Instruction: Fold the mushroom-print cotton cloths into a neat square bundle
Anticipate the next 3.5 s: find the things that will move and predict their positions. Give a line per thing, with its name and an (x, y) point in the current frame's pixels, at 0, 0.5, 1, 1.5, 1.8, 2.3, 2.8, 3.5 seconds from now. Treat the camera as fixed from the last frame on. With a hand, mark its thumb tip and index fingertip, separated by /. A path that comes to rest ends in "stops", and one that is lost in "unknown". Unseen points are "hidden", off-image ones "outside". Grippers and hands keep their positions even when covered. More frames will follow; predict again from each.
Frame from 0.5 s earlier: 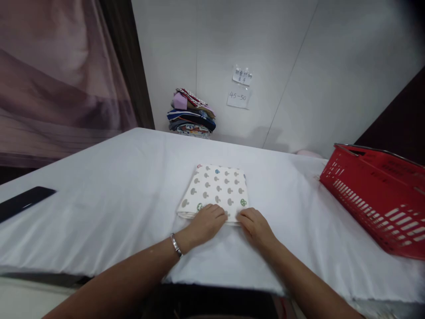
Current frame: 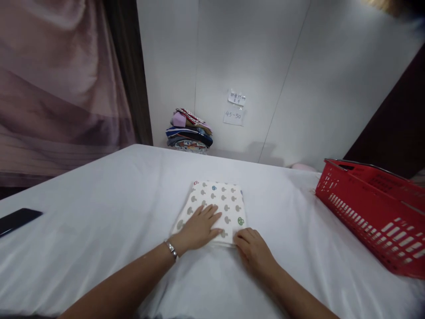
folded white mushroom-print cloth: (212, 211) (213, 214) (213, 217) (213, 219) (216, 221) (212, 215) (213, 212) (214, 212)
right hand: (240, 244)/(236, 247) (219, 194)/(222, 182) (199, 191)/(203, 179) (186, 193)/(189, 185) (192, 193)/(194, 184) (213, 193)/(217, 184) (221, 195)/(225, 187) (242, 222)/(251, 212)

